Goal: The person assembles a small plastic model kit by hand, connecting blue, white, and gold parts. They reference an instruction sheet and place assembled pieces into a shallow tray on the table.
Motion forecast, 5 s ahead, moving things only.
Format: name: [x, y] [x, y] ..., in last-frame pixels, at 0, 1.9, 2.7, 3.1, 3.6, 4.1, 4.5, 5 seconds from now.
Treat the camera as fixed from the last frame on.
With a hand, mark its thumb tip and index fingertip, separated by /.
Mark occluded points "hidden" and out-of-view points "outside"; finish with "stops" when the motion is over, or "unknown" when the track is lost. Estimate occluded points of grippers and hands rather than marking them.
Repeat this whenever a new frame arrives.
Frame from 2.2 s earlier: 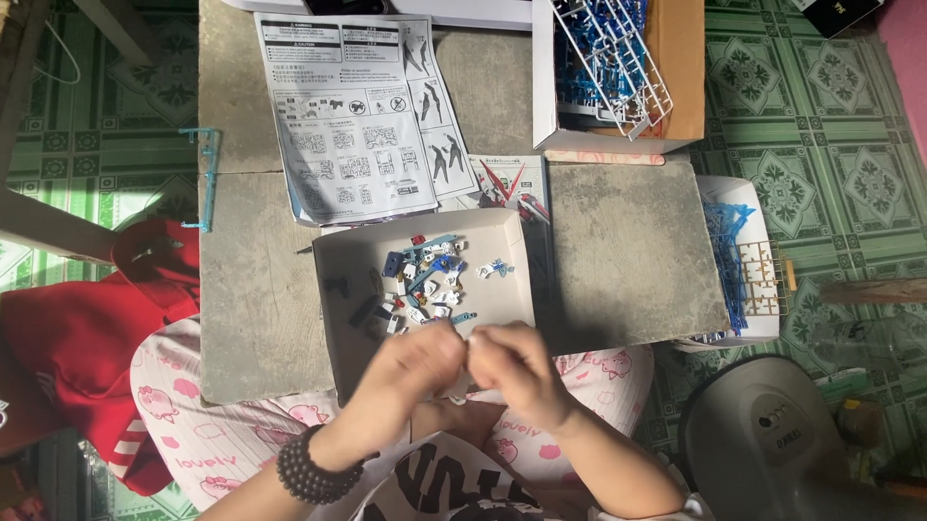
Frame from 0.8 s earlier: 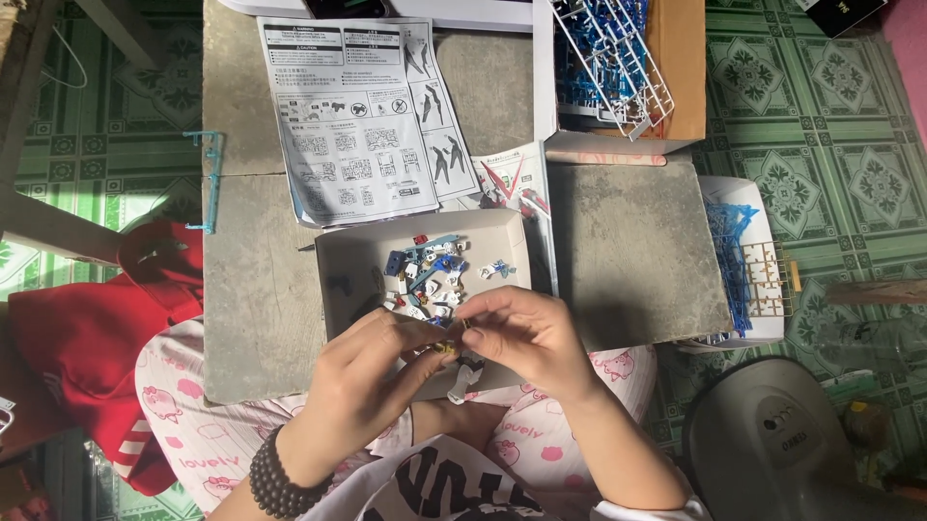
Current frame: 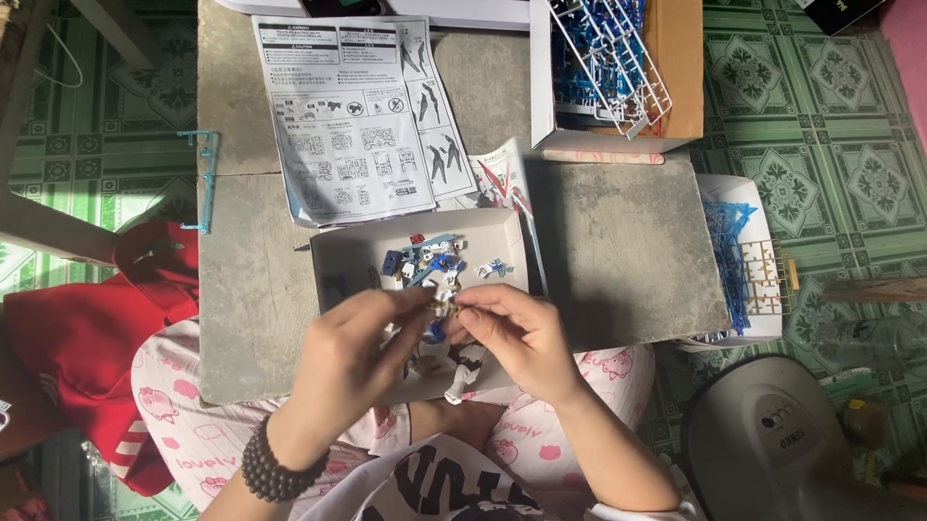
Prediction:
shallow white cardboard tray: [422, 304] [422, 304] [435, 326] [433, 304] [418, 306] [420, 329] stops
white model leg with blue foot: [465, 368] [465, 368] [465, 368] [465, 368] [465, 368] [512, 436] [498, 431] [491, 306]
white, navy and gold model limb section: [442, 307] hidden [459, 375] [417, 318] [419, 311] [394, 308] [402, 318] [368, 332]
left hand: [421, 324]/[428, 296] [459, 391]/[457, 362] [460, 383]/[430, 368] [421, 335]/[387, 341] [417, 322]/[409, 304] [399, 335]/[392, 300] [402, 349]/[402, 315] [369, 365]/[359, 320]
right hand: [464, 321]/[455, 303] outside [481, 377]/[476, 367] [473, 316]/[463, 304] [460, 307]/[453, 297] [514, 478]/[523, 466] [496, 450]/[490, 419] [491, 315]/[495, 265]

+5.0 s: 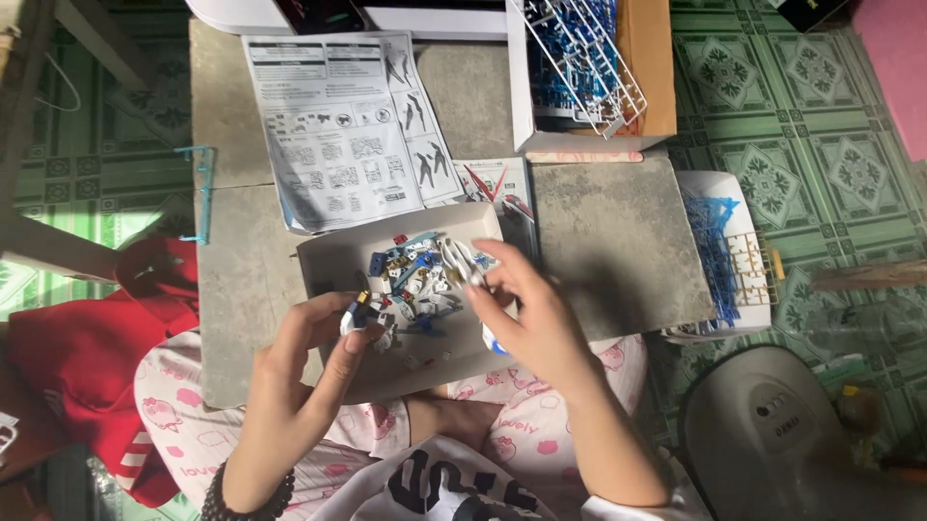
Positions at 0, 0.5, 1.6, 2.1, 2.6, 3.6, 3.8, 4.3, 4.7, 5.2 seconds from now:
white model leg with blue foot: [471, 287] hidden [457, 273] stops
white, navy and gold model limb section: [359, 314] [402, 330] [420, 323] [439, 321] [433, 341] [440, 315] [440, 319] [451, 340] [455, 342] [509, 306]
left hand: [361, 343]/[351, 304] [392, 358]/[395, 328] [406, 355]/[396, 330] [423, 359]/[420, 335] [419, 359]/[417, 350] [421, 351]/[423, 333] [425, 354]/[421, 336] [457, 373]/[425, 376] [455, 373]/[428, 374] [440, 338]/[424, 355]
right hand: [474, 299]/[475, 252] [426, 330]/[418, 306] [435, 337]/[433, 311] [454, 324]/[435, 306] [441, 350]/[427, 324] [456, 316]/[436, 302] [445, 341]/[432, 298] [464, 341]/[452, 326] [468, 339]/[458, 324] [519, 280]/[504, 271]

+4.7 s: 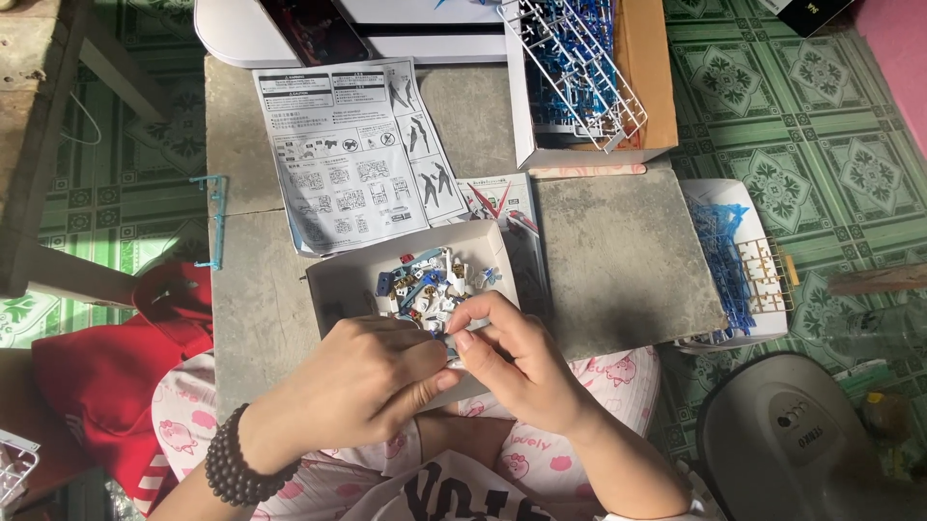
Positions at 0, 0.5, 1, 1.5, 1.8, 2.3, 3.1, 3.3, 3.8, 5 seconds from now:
white, navy and gold model limb section: [450, 349] [505, 312] [493, 318] [488, 313] [466, 312] [465, 317] [473, 331] [458, 322] [455, 314] [460, 348]
left hand: [450, 379]/[424, 381] [435, 345]/[421, 362] [422, 340]/[443, 325] [406, 352]/[441, 331] [448, 354]/[443, 332] [448, 356]/[448, 339] [459, 361]/[464, 319] [456, 342]/[443, 322] [425, 334]/[438, 314] [435, 383]/[431, 358]
right hand: [464, 345]/[453, 331] [513, 286]/[498, 277] [502, 303]/[482, 296] [488, 296]/[473, 297] [480, 305]/[461, 301] [476, 309]/[462, 301] [478, 302]/[455, 306] [475, 314]/[455, 322] [479, 324]/[458, 318] [458, 363]/[447, 347]

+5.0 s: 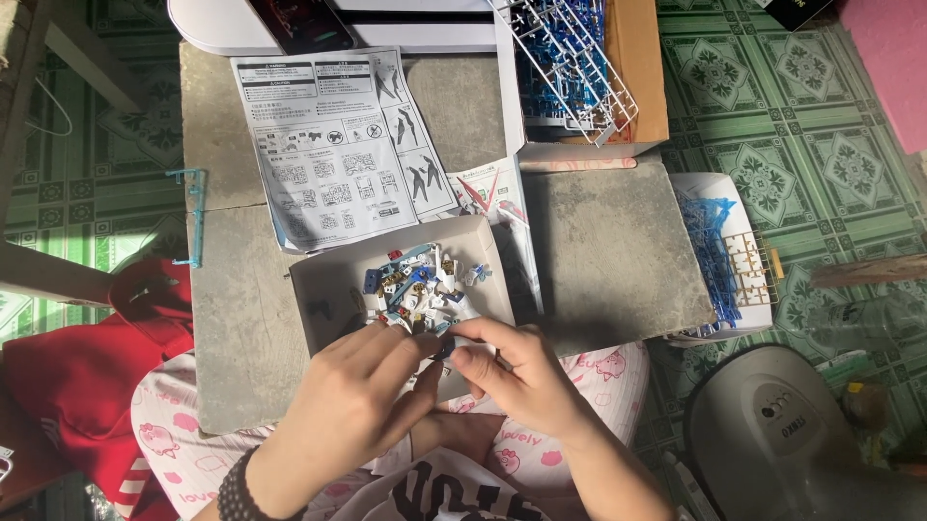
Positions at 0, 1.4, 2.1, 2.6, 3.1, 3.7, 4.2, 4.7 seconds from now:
white, navy and gold model limb section: [456, 346] [476, 335] [448, 207] [445, 210] [433, 228] [436, 216] [447, 206] [416, 223]
small gold and navy joint piece: hidden [420, 311] [402, 180] [401, 212] [398, 228] [415, 214] hidden hidden
left hand: [431, 381]/[428, 355] [405, 342]/[411, 315] [389, 207]/[399, 171] [381, 211]/[389, 200] [387, 228]/[397, 223] [398, 221]/[399, 214] [387, 227]/[392, 222] [416, 248]/[396, 236]
right hand: [454, 361]/[443, 345] [468, 352]/[453, 332] [421, 214]/[407, 206] [419, 224]/[409, 197] [404, 234]/[403, 223] [413, 219]/[414, 210] [433, 208]/[423, 190] [429, 216]/[419, 191]

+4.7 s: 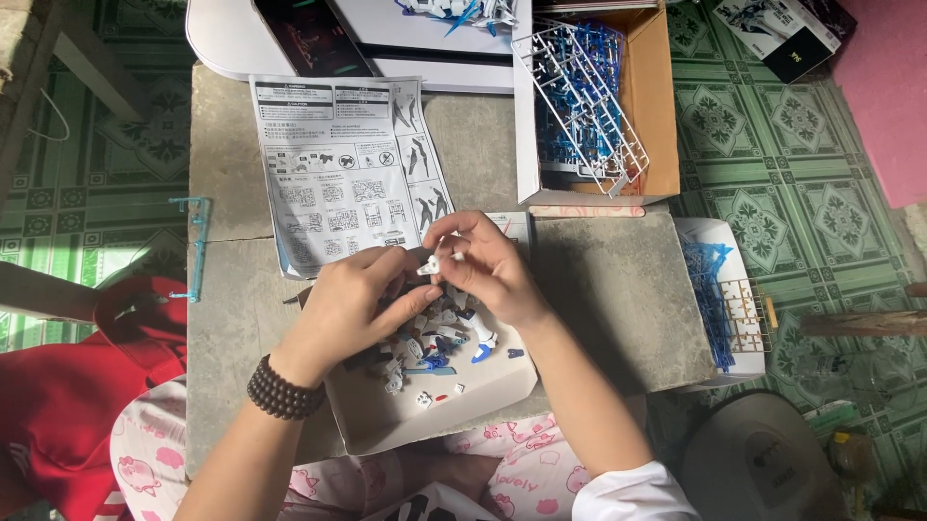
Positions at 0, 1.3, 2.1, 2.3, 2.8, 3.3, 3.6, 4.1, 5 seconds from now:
white, navy and gold model limb section: [433, 265] [413, 260] [410, 268] [409, 264] [415, 259] [419, 266] [421, 272] [423, 277] [419, 299]
left hand: [433, 293]/[411, 277] [417, 276]/[399, 279] [413, 290]/[402, 277] [410, 290]/[402, 274] [414, 281]/[409, 246] [413, 271]/[406, 258] [415, 282]/[403, 271] [401, 270]/[411, 266] [406, 275]/[414, 281]
right hand: [447, 259]/[436, 231] [429, 277]/[420, 268] [419, 289]/[418, 282] [420, 286]/[419, 282] [426, 277]/[415, 273] [430, 268]/[413, 276] [426, 272]/[412, 288] [437, 271]/[426, 296] [429, 286]/[422, 299]

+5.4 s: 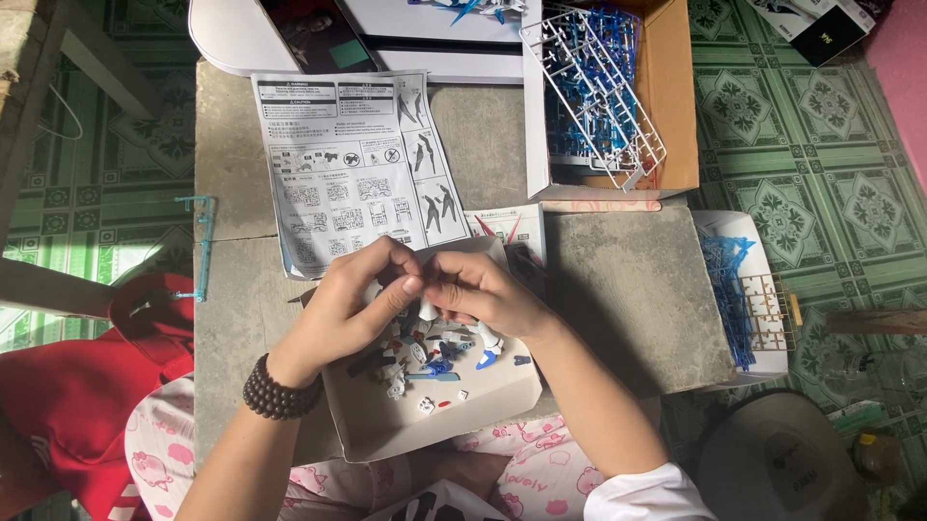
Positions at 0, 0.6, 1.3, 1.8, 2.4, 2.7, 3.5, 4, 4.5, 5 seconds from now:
white, navy and gold model limb section: [427, 301] [426, 297] [441, 272] [443, 260] [436, 274] [426, 257] stops
left hand: [416, 277]/[417, 279] [411, 267]/[415, 279] [409, 273]/[406, 285] [420, 282]/[421, 292] [430, 295]/[438, 257] [429, 286]/[431, 242] [429, 287]/[430, 238] [426, 284]/[433, 237] [429, 287]/[433, 242] [430, 291]/[432, 247]
right hand: [426, 282]/[426, 298] [427, 277]/[431, 300] [455, 256]/[426, 256] [457, 244]/[425, 241] [445, 257]/[426, 249] [447, 251]/[428, 238] [437, 277]/[424, 237] [431, 282]/[429, 235] [428, 284]/[431, 240] [429, 282]/[432, 246]

